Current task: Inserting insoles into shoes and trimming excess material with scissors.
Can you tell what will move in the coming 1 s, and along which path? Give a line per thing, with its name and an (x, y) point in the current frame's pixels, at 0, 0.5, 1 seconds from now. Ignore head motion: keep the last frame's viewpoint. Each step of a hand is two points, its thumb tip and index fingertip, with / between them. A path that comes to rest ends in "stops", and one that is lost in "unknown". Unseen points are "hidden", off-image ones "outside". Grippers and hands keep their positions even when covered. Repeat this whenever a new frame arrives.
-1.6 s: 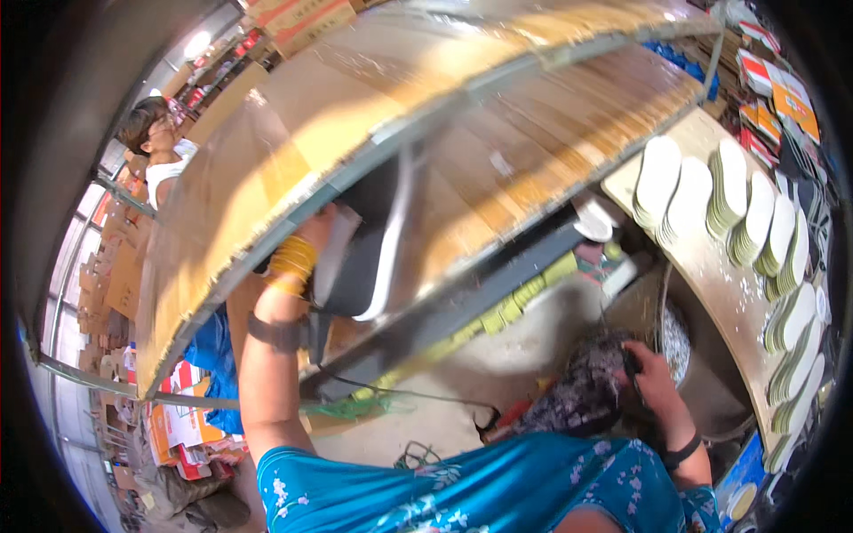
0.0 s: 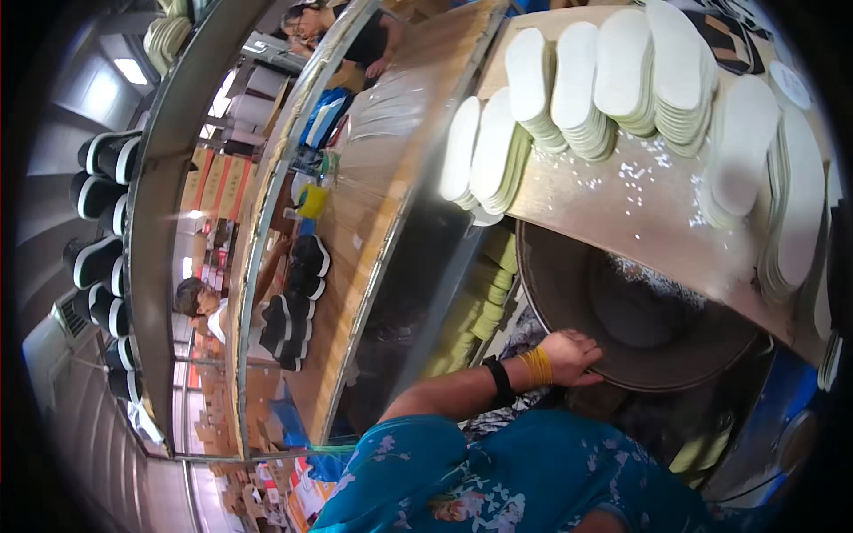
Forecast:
left hand: (594, 381)/(594, 356) (619, 378)/(611, 358) (566, 289)/(577, 248)

